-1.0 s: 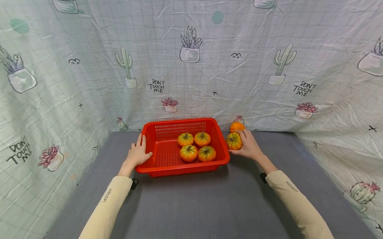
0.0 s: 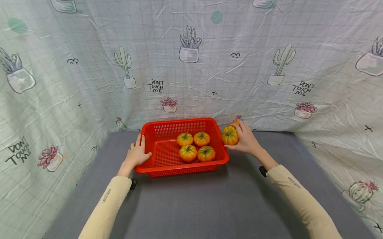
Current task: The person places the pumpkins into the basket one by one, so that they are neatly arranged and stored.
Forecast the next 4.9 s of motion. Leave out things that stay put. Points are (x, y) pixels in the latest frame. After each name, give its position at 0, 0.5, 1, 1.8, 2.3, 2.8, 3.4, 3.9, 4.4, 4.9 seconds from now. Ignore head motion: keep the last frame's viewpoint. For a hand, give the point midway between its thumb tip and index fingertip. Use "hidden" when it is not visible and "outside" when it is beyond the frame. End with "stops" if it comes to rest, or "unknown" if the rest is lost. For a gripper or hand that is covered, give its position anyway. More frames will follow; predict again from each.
small orange pumpkin: (230, 135) (225, 132) (215, 131) (200, 125) (191, 121) (189, 121) (183, 126) (176, 131) (169, 133) (166, 136)
right hand: (227, 136) (221, 133) (212, 131) (197, 125) (188, 121) (185, 121) (180, 126) (173, 130) (166, 133) (163, 134)

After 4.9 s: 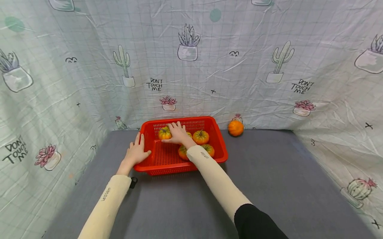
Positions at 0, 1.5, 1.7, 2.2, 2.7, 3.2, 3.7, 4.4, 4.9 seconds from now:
small orange pumpkin: (165, 134) (166, 142) stops
right hand: (162, 133) (164, 136) (163, 135) (164, 132) (167, 126) (176, 122) (195, 128) (220, 130) (230, 130)

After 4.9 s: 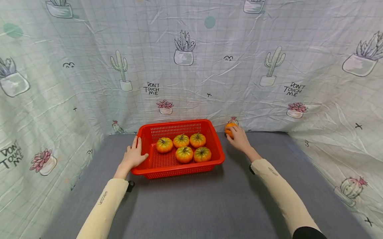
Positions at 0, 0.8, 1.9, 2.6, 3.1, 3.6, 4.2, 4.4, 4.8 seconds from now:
small orange pumpkin: (231, 129) (231, 130) (230, 130) (232, 135) (232, 135) (230, 136) (229, 138) (228, 137) (226, 135)

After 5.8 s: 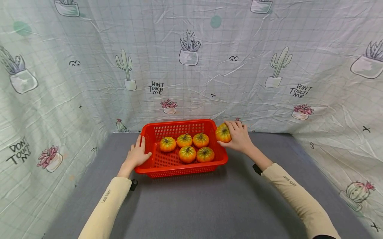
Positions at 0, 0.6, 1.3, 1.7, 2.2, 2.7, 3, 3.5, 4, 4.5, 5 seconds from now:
small orange pumpkin: (224, 133) (210, 132) (188, 125) (180, 124) (173, 130) (172, 138) (172, 143) (171, 149) (171, 154) (170, 155) (169, 157)
right hand: (220, 132) (207, 131) (185, 126) (176, 125) (169, 131) (168, 139) (168, 143) (167, 149) (167, 154) (166, 155) (165, 157)

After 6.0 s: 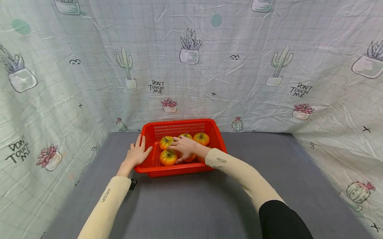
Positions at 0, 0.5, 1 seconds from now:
right hand: (169, 156) (173, 149) unknown

